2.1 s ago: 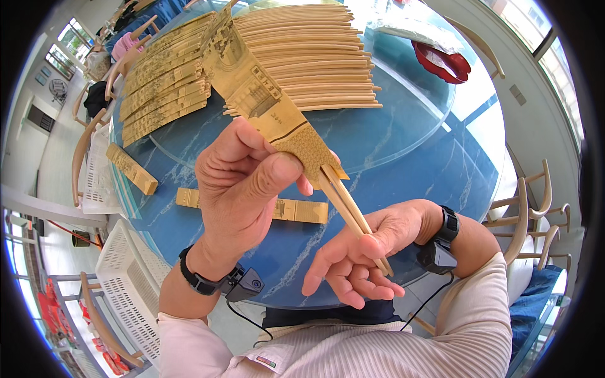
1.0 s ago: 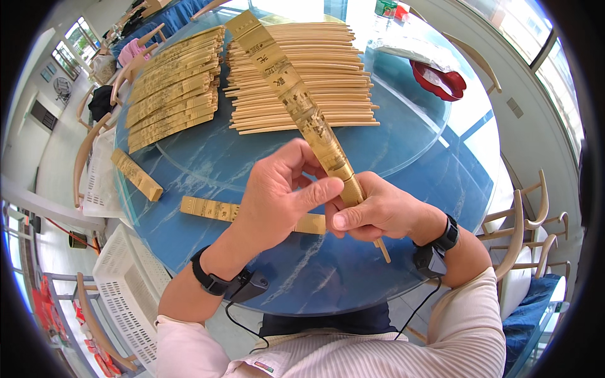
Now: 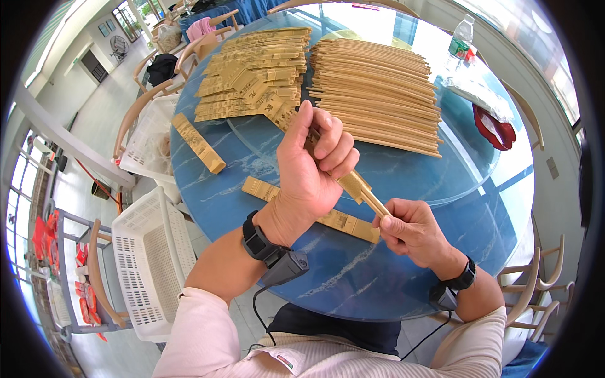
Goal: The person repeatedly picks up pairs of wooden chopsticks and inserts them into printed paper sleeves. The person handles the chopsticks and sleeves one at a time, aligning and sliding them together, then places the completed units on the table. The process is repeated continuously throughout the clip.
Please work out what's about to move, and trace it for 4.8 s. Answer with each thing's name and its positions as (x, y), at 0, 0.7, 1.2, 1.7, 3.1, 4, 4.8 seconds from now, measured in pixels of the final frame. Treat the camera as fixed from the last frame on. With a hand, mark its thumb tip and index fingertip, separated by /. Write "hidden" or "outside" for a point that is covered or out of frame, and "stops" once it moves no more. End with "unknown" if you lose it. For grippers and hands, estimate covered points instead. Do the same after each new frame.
printed gold paper sleeve: (293, 125) (317, 141) (440, 165) (412, 138) (327, 154) hidden hidden
pair of wooden chopsticks: (372, 201) (386, 202) (456, 229) (457, 188) hidden hidden hidden
pair of wooden chopsticks: hidden hidden hidden hidden hidden (397, 148) (408, 154)
left hand: (302, 100)/(322, 127) (304, 102)/(336, 147) (442, 136)/(462, 194) (422, 107)/(458, 138) (337, 151)/(340, 155) (303, 120)/(302, 121) (336, 141)/(343, 131)
right hand: (382, 214)/(376, 227) (443, 169)/(389, 180) (489, 166)/(433, 153) (491, 160)/(444, 155) (398, 190)/(400, 201) (389, 199)/(403, 205) (381, 206)/(393, 208)

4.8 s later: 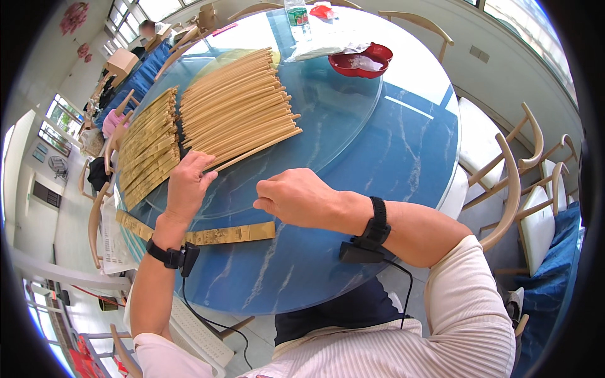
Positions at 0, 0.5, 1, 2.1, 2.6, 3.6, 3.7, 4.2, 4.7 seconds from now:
pair of wooden chopsticks: (255, 151) (249, 164) (251, 173) (207, 198) (263, 159) (268, 162) (278, 148) (258, 149) (260, 174)
printed gold paper sleeve: (229, 234) (229, 234) (229, 234) (229, 234) (223, 236) (233, 191) (233, 174) (189, 159) (164, 185)
left hand: (212, 174)/(212, 164) (211, 192)/(207, 187) (217, 203)/(211, 199) (202, 196)/(186, 172) (233, 237)/(228, 223) (244, 207)/(229, 181) (253, 222)/(239, 204) (196, 161)/(206, 157) (177, 192)/(175, 173)
right hand: (259, 206)/(275, 201) (259, 208)/(276, 203) (256, 205)/(270, 201) (248, 198)/(258, 211) (268, 154)/(269, 182) (254, 185)/(263, 174) (259, 168)/(268, 158) (266, 170)/(267, 159) (271, 186)/(268, 173)

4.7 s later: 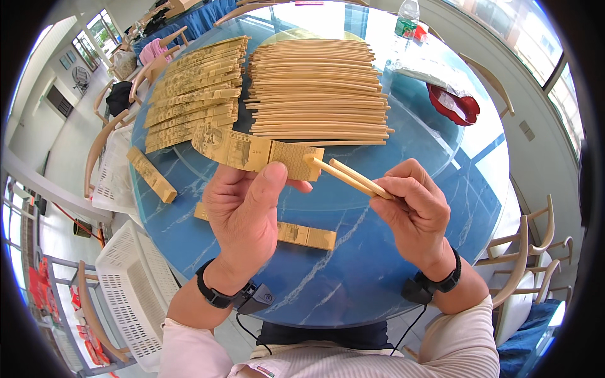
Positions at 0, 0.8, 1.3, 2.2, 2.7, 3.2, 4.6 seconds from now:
pair of wooden chopsticks: (367, 185) (359, 189) (356, 212) (313, 201) (291, 195) (283, 194) hidden
printed gold paper sleeve: (251, 153) (266, 151) (259, 135) (283, 151) (206, 146) (196, 156) (251, 121)
left hand: (267, 170)/(272, 143) (298, 173)/(294, 152) (278, 166)/(279, 156) (327, 173)/(342, 164) (177, 119)/(195, 136) (195, 125)/(201, 150) (341, 189)/(334, 166)
right hand: (369, 202)/(377, 188) (359, 203)/(362, 190) (358, 209)/(354, 235) (364, 197)/(341, 186) (334, 218)/(326, 227) (322, 225)/(308, 212) (343, 195)/(345, 205)

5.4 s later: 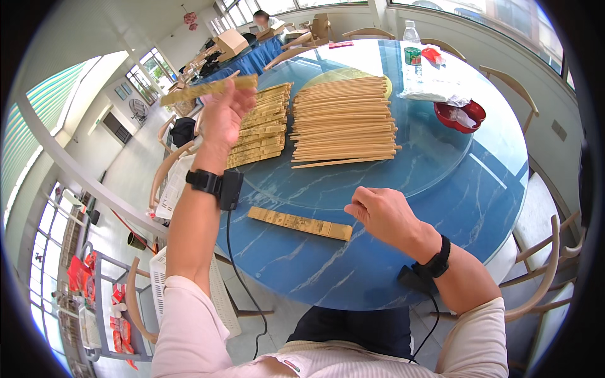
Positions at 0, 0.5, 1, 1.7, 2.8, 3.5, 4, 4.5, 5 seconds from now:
pair of wooden chopsticks: hidden (345, 160) (345, 160) (345, 160) (345, 160) (350, 164) (356, 173) (344, 168) (360, 153)
left hand: (227, 82)/(234, 85) (233, 189)/(235, 175) (143, 288)/(147, 275) (132, 233)/(140, 229) (232, 95)/(240, 109) (311, 170)/(316, 161) (322, 173)/(324, 166) (320, 161)/(314, 159) (294, 163)/(306, 155)
right hand: (348, 208)/(363, 207) (361, 202)/(370, 201) (395, 165)/(397, 168) (411, 164)/(413, 165) (396, 167)/(399, 169) (390, 165)/(391, 166) (397, 174)/(394, 175) (371, 178)/(377, 178) (352, 158)/(352, 169)

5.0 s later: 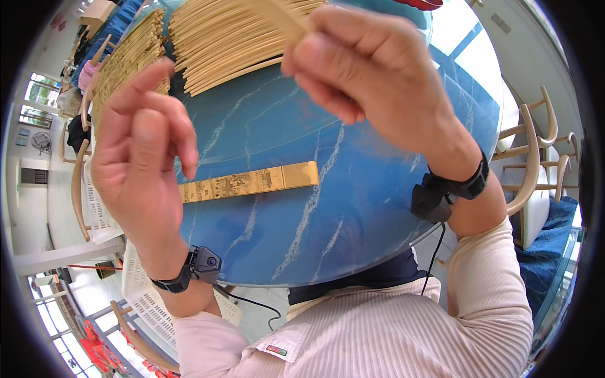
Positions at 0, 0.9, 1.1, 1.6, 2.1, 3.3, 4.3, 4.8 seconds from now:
pair of wooden chopsticks: (304, 36) (307, 102) (314, 71) (314, 58) (275, 97) (280, 92) (263, 115) (251, 118)
printed gold paper sleeve: (244, 183) (254, 170) (260, 130) (222, 107) (143, 129) (151, 130) (167, 115) (137, 106)
left hand: (169, 113)/(187, 85) (264, 190)/(263, 151) (271, 165)/(252, 124) (239, 125)/(247, 107) (153, 141)/(142, 107) (158, 147)/(143, 110) (202, 134)/(197, 117) (156, 129)/(154, 127)
right hand: (295, 48)/(294, 75) (280, 128)/(298, 123) (285, 108)/(298, 97) (286, 89)/(298, 74) (290, 114)/(300, 96) (289, 104)/(305, 91) (280, 126)/(278, 112) (284, 126)/(278, 126)

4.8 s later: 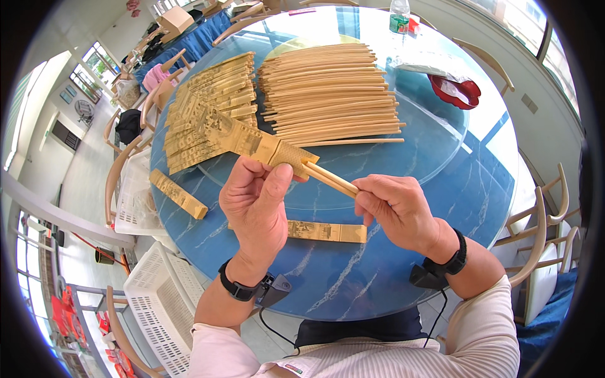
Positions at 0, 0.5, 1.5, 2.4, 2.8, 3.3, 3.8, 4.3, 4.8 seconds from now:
printed gold paper sleeve: (251, 142) (271, 129) (266, 135) (287, 143) (291, 136) (283, 137) (182, 84) hidden hidden
left hand: (282, 170)/(277, 167) (343, 190)/(341, 179) (303, 152)/(316, 148) (321, 167)/(331, 162) (327, 170)/(340, 165) (336, 172)/(330, 161) (224, 83)/(220, 81) (215, 114)/(216, 116) (295, 145)/(296, 137)
right hand: (360, 195)/(354, 194) (355, 188)/(350, 189) (355, 200)/(348, 197) (350, 216)/(360, 199) (348, 215)/(341, 202) (358, 196)/(355, 202) (359, 197)/(354, 183) (352, 193)/(350, 183) (344, 199)/(353, 197)

